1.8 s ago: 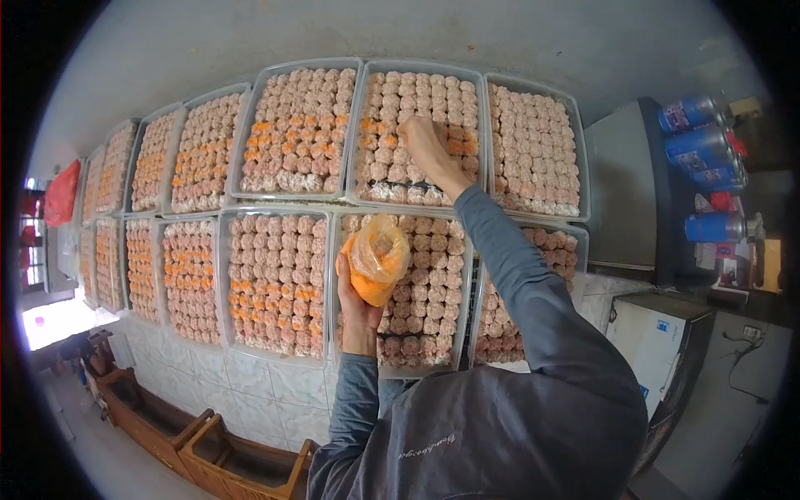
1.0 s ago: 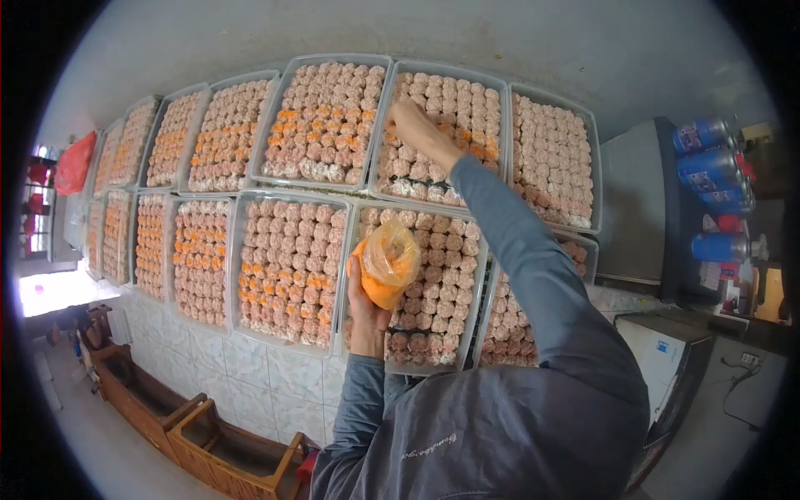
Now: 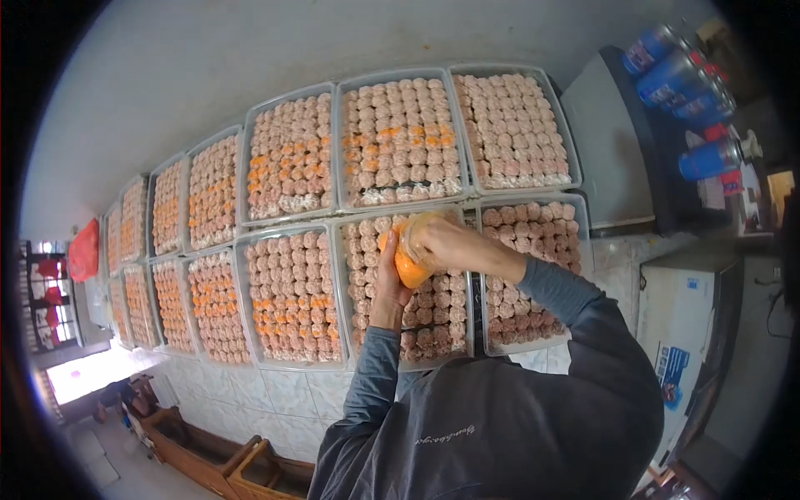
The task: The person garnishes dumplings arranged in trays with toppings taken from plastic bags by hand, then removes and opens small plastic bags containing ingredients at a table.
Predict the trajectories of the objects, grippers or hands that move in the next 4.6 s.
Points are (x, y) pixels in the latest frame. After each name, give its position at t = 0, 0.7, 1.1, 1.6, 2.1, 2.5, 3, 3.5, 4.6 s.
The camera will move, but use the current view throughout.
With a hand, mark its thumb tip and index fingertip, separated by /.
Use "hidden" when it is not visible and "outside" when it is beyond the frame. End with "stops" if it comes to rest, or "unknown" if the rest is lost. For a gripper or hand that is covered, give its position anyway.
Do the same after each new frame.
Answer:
clear plastic bag of orange topping: (412, 252) (412, 237) (390, 253) (387, 256) (395, 251) (389, 225) (360, 287) (348, 331) (465, 407)
left hand: (387, 232)/(409, 223) (381, 228)/(401, 216) (357, 251)/(375, 235) (353, 255)/(370, 239) (365, 233)/(389, 221) (355, 222)/(374, 207) (324, 287)/(345, 265) (312, 339)/(331, 312) (448, 389)/(474, 385)
right hand: (428, 253)/(427, 251) (445, 152)/(443, 150) (418, 153)/(423, 157) (380, 159)/(389, 167) (393, 240)/(399, 241) (385, 159)/(383, 153) (394, 140)/(395, 138) (361, 136)/(366, 135) (464, 423)/(466, 418)

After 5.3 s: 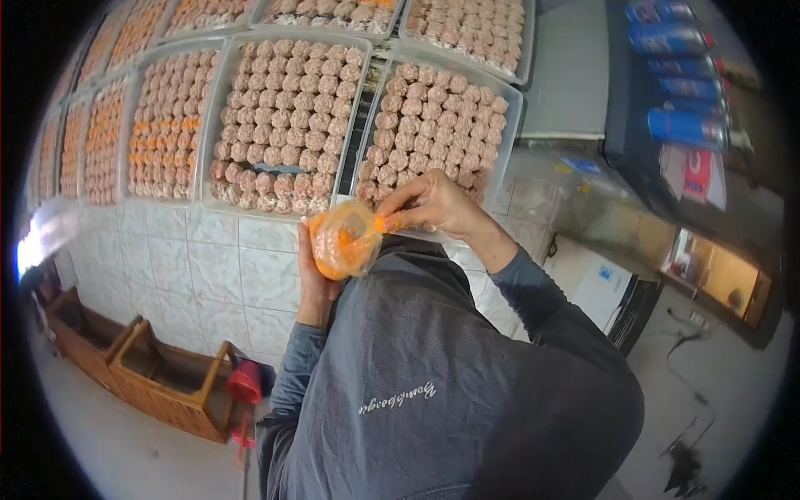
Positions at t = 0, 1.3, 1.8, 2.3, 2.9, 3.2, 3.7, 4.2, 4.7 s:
clear plastic bag of orange topping: (342, 241) (311, 262) (318, 248) (360, 267) (341, 240) (325, 239) (333, 239) (335, 249) (348, 261)
left hand: (295, 226)/(331, 209) (274, 264)/(300, 241) (277, 242)/(312, 221) (338, 241)/(371, 234) (306, 224)/(335, 210) (289, 226)/(319, 209) (297, 221)/(329, 209) (299, 236)/(331, 221) (321, 234)/(360, 227)
right hand: (388, 225)/(381, 211) (418, 144)/(418, 146) (485, 168)/(483, 161) (370, 283)/(369, 280) (370, 228)/(367, 220) (380, 162)/(379, 171) (471, 182)/(471, 175) (395, 163)/(395, 159) (358, 272)/(365, 267)

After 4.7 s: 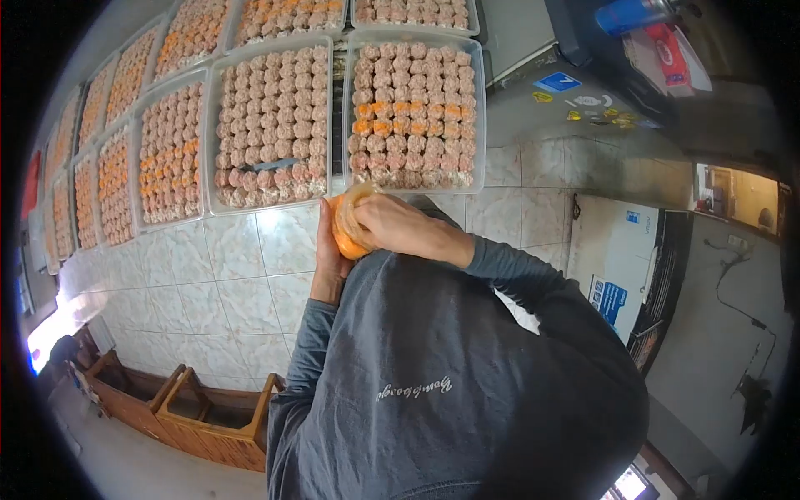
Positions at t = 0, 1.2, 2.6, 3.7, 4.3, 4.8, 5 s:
clear plastic bag of orange topping: (351, 224) (313, 237) (367, 88) (349, 50) (330, 54) (333, 47) (345, 55)
left hand: (319, 201)/(357, 190) (275, 234)/(305, 216) (353, 58)/(371, 64) (312, 32)/(334, 37) (293, 37)/(319, 38) (295, 30)/(325, 31) (324, 30)/(349, 36)
right hand: (360, 228)/(366, 223) (468, 152)/(467, 149) (387, 81)/(389, 74) outside outside outside (352, 53)/(356, 51)

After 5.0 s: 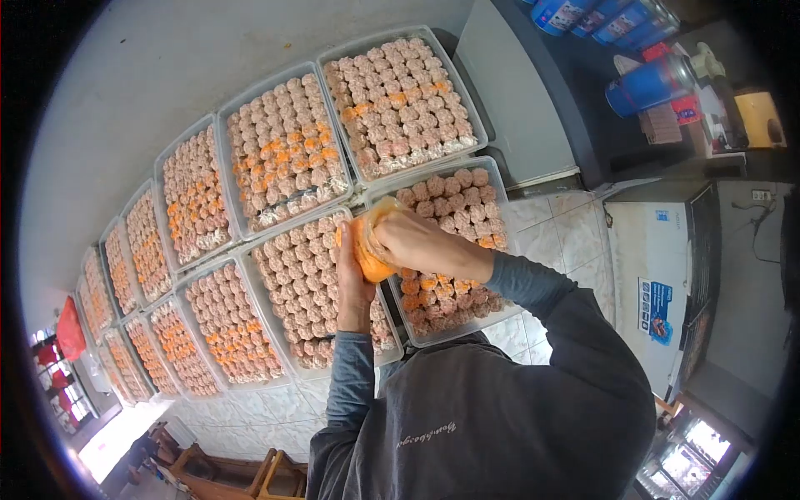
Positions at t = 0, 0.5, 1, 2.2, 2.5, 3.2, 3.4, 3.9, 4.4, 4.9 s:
clear plastic bag of orange topping: (374, 245) (364, 229) (361, 234) (370, 235) (355, 234) (359, 251) (343, 274) (310, 413) (310, 462) (255, 468)
left hand: (342, 226)/(366, 214) (323, 216)/(349, 200) (320, 231)/(343, 210) (329, 219)/(359, 206) (312, 228)/(339, 207) (314, 250)/(337, 226) (302, 280)/(324, 249) (287, 428)/(292, 399) (289, 467)/(295, 451) (238, 472)/(242, 457)
right hand: (382, 248)/(383, 241) (361, 205)/(359, 200) (385, 119)/(380, 122) (372, 225)/(374, 227) (355, 142)/(360, 145) (430, 114)/(429, 117) (417, 116)/(416, 121) (380, 118)/(382, 117) (318, 467)/(317, 466) (252, 484)/(249, 480)

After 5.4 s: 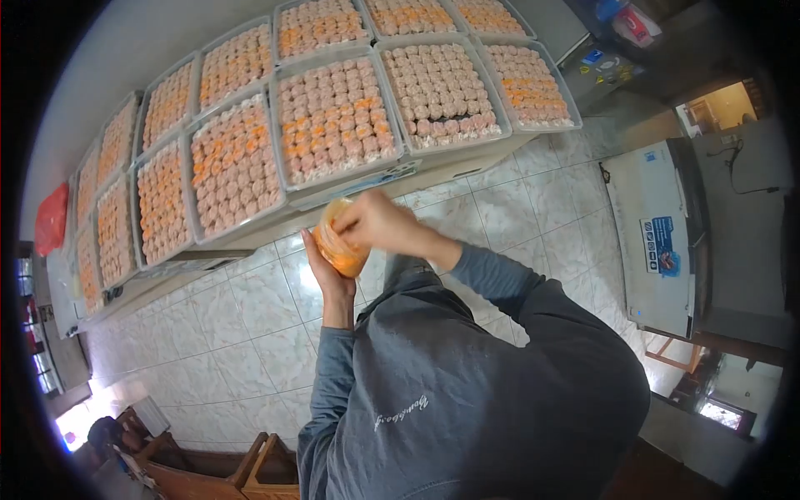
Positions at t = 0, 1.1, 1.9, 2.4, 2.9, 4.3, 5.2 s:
clear plastic bag of orange topping: (341, 240) (397, 133) (406, 135) (399, 135) (400, 146) (391, 149) (382, 152)
left hand: (302, 232)/(330, 214) (360, 119)/(381, 119) (370, 123)/(389, 123) (366, 123)/(384, 121) (370, 142)/(389, 135) (353, 144)/(367, 137) (342, 149)/(359, 138)
right hand: (349, 239)/(342, 230) (466, 71)/(461, 65) (427, 88)/(423, 87) (485, 90)/(480, 85) (438, 93)/(435, 94) (409, 113)/(408, 114) (437, 105)/(435, 106)

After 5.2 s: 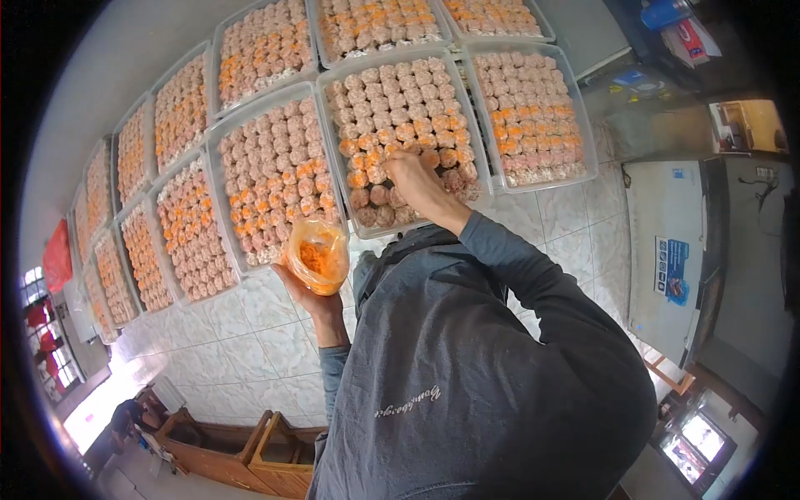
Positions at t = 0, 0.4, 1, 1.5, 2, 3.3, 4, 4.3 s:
clear plastic bag of orange topping: (318, 256) (320, 265) (310, 275) (369, 323) (449, 417) (218, 414) (110, 374) (80, 351)
left hand: (270, 269)/(293, 237) (275, 277)/(297, 247) (270, 293)/(290, 261) (334, 353)/(343, 316) (434, 443)/(429, 416) (216, 424)/(211, 409) (114, 372)/(113, 362) (85, 354)/(85, 344)
right hand: (392, 170)/(390, 171) (424, 161)/(421, 155) (380, 163)/(376, 158) (433, 137)/(431, 132) (426, 154)/(425, 152) (330, 295)/(335, 287) (106, 379)/(97, 369) (75, 354)/(70, 349)

